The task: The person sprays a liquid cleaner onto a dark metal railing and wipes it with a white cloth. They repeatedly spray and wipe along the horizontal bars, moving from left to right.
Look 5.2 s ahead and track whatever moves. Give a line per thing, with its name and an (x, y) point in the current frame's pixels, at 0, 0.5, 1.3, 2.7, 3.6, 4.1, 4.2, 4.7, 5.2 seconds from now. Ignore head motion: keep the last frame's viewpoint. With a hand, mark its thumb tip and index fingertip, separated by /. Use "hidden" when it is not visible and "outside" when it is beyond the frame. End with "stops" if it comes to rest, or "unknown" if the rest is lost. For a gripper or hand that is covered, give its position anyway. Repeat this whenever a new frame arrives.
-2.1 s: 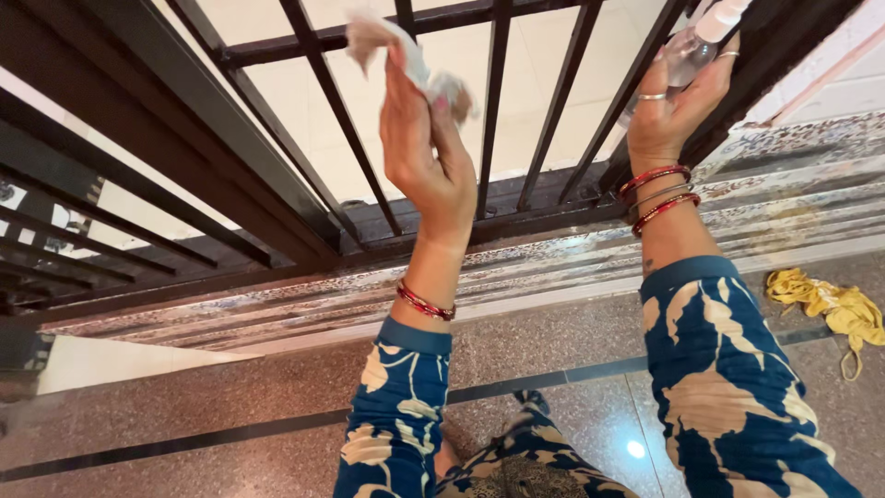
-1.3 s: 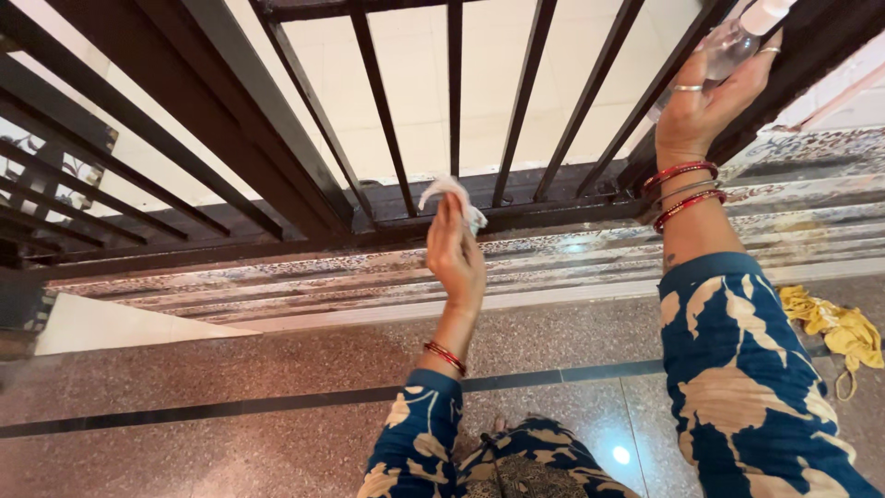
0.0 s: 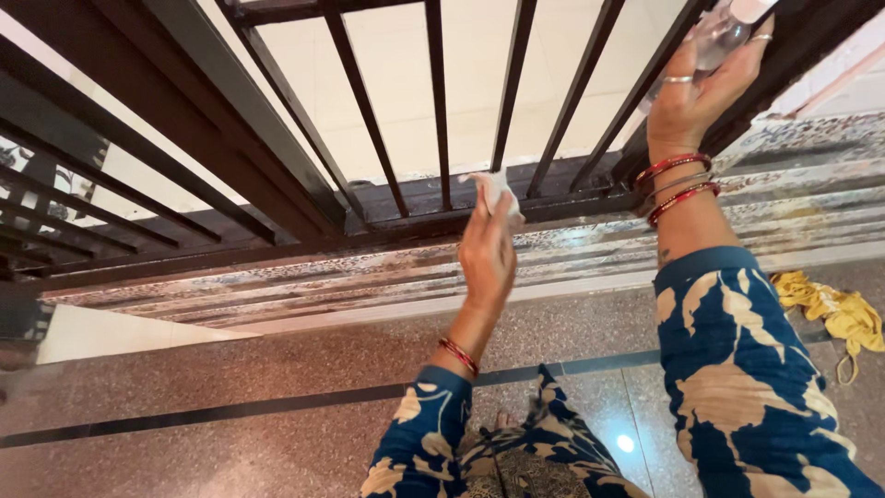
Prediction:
white cloth: (496, 195) (605, 38) (545, 192) (541, 115) (547, 183) (497, 60) (525, 78) (512, 168) (417, 180)
left hand: (507, 215)/(514, 191) (607, 73)/(576, 15) (547, 198)/(545, 171) (541, 147)/(534, 115) (542, 200)/(542, 160) (503, 106)/(489, 65) (534, 102)/(511, 58) (509, 186)/(489, 147) (433, 202)/(416, 177)
right hand: (690, 40)/outside (701, 37)/outside (694, 37)/outside (698, 33)/outside (699, 29)/outside (709, 32)/outside (709, 31)/outside (706, 29)/outside (703, 25)/outside

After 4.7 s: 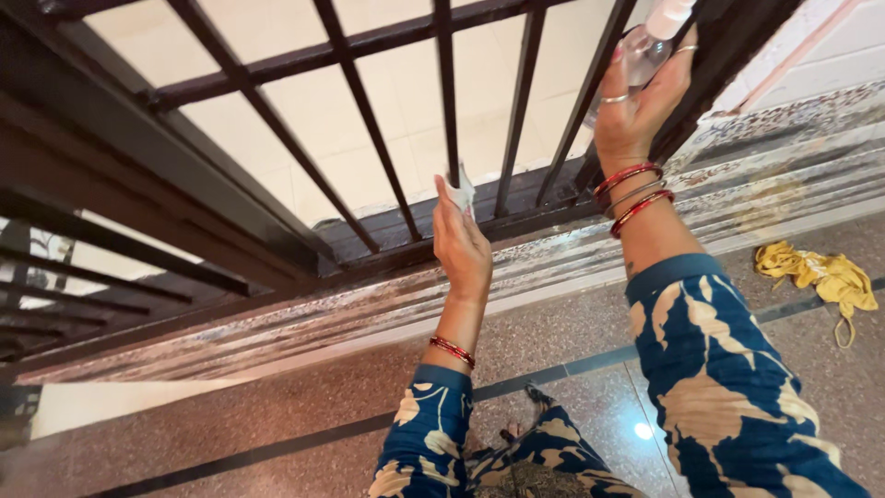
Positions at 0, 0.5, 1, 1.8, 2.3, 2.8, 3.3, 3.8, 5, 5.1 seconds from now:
white cloth: (462, 194) (360, 224) (395, 132) (329, 242) (345, 163) (378, 218) (243, 255) (294, 184) (309, 122) (334, 153)
clear spray bottle with white nozzle: (642, 54) (641, 49) (652, 52) (647, 48) (654, 51) (651, 44) (654, 47) (666, 47) stops
left hand: (462, 212)/(435, 178) (380, 242)/(357, 222) (409, 170)/(387, 134) (355, 258)/(327, 238) (354, 179)/(344, 166) (382, 230)/(371, 226) (262, 271)/(224, 253) (303, 200)/(271, 187) (323, 135)/(305, 110) (342, 163)/(323, 142)
right hand: (618, 47)/(665, 9) (616, 43)/(663, 3) (628, 47)/(679, 10) (624, 36)/(671, 2) (631, 43)/(673, 6) (629, 40)/(694, 13) (629, 44)/outside (644, 46)/(688, 4) (637, 42)/(679, 13) (637, 40)/(677, 12)

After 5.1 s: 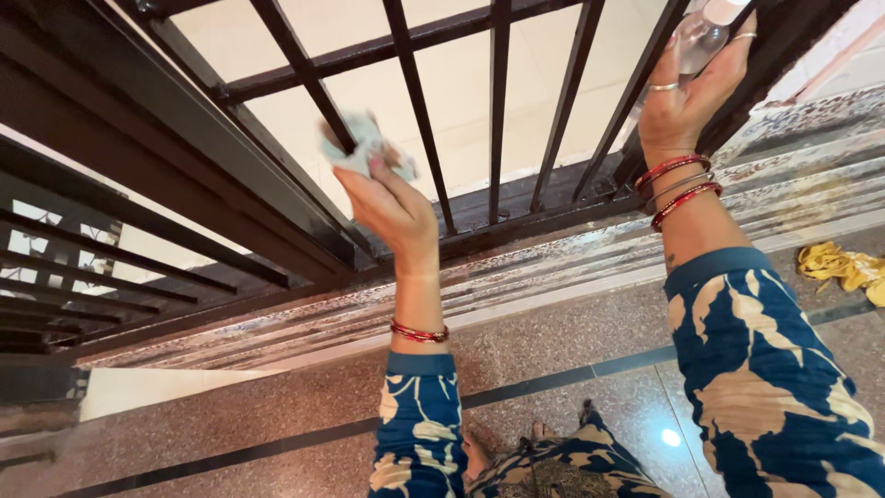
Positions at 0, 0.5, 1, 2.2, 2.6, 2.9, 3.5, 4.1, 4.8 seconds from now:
white cloth: (365, 147) (402, 231) (437, 121) (489, 190) (512, 98) (513, 160) (509, 214) (600, 98) (530, 205)
left hand: (372, 156)/(355, 136) (406, 240)/(396, 230) (438, 138)/(405, 103) (492, 202)/(470, 172) (501, 101)/(496, 76) (504, 153)/(500, 146) (517, 228)/(502, 201) (593, 89)/(589, 66) (524, 218)/(518, 193)
right hand: (672, 31)/(715, 1) (672, 30)/outside (670, 38)/outside (670, 39)/outside (668, 46)/(727, 1) (668, 46)/(717, 6) (671, 42)/(720, 5) (678, 43)/outside (678, 38)/(722, 6)

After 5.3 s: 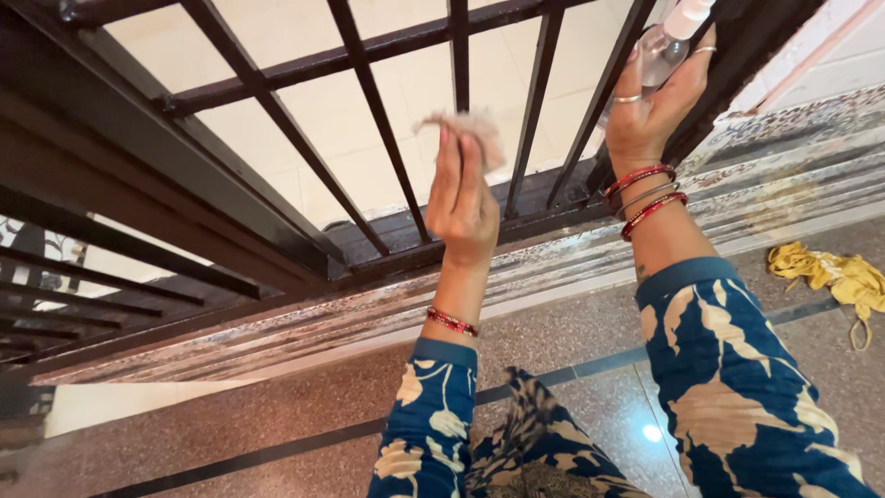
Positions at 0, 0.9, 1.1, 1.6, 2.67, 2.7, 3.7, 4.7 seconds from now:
white cloth: (467, 137) (367, 166) (410, 137) (431, 220) (373, 208) (376, 212) (277, 182) (319, 235)
left hand: (472, 153)/(474, 131) (383, 194)/(380, 172) (407, 161)/(407, 129) (429, 232)/(431, 212) (374, 225)/(370, 203) (376, 229)/(373, 207) (295, 203)/(272, 167) (323, 255)/(282, 229)

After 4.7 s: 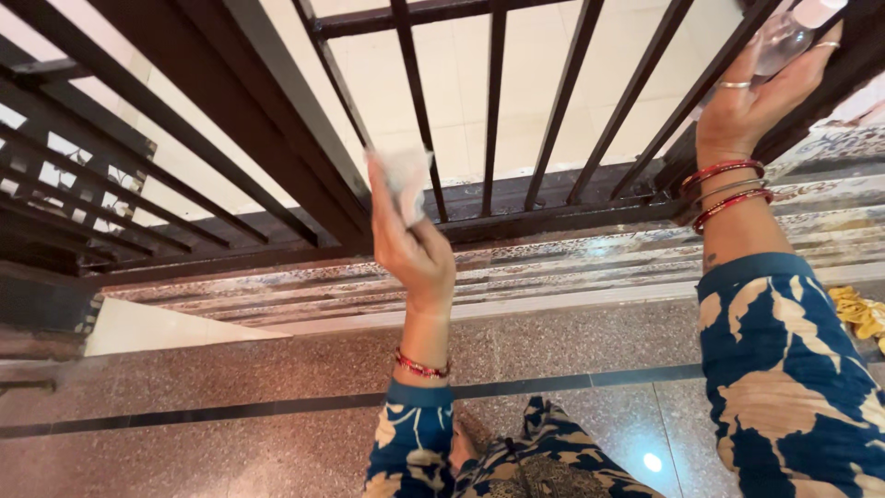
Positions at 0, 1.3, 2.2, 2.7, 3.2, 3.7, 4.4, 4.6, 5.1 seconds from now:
white cloth: (405, 180) (482, 160) (490, 196) (557, 112) (553, 157) (588, 185) (617, 141) (594, 184) (679, 143)
clear spray bottle with white nozzle: (779, 41) (779, 46) (779, 40) (783, 46) (783, 50) (777, 48) (784, 51) (780, 50) (766, 59)
left hand: (402, 201)/(375, 165) (479, 188)/(460, 143) (499, 206)/(483, 183) (571, 132)/(547, 86) (556, 168)/(548, 145) (593, 194)/(579, 154) (624, 147)/(618, 127) (596, 189)/(591, 164) (683, 149)/(672, 114)

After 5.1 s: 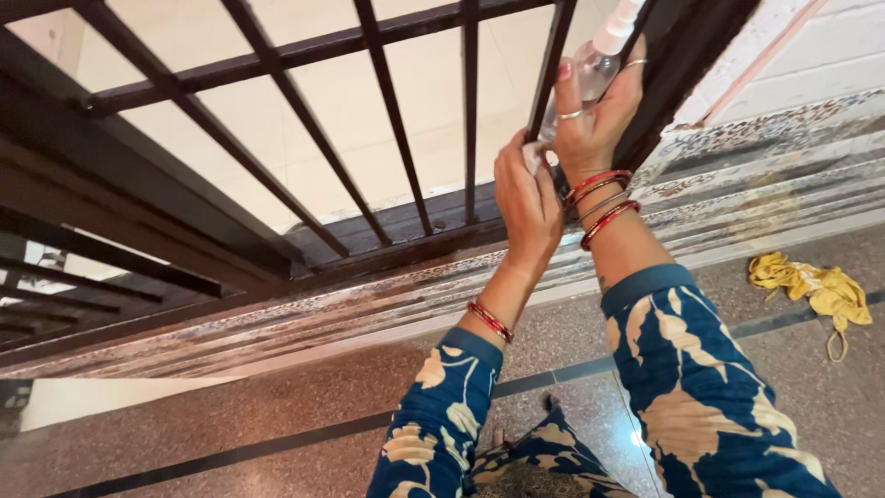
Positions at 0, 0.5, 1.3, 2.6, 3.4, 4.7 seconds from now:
white cloth: (535, 156) (532, 183) (491, 96) (422, 152) (359, 236) (263, 243)
left hand: (540, 161)/(524, 131) (529, 191)/(516, 166) (502, 118)/(448, 81) (429, 163)/(396, 127) (371, 245)/(337, 220) (285, 248)/(237, 236)
right hand: (565, 67)/(626, 19) (560, 67)/(611, 23) (556, 60)/(601, 24) (570, 65)/(620, 30) stops

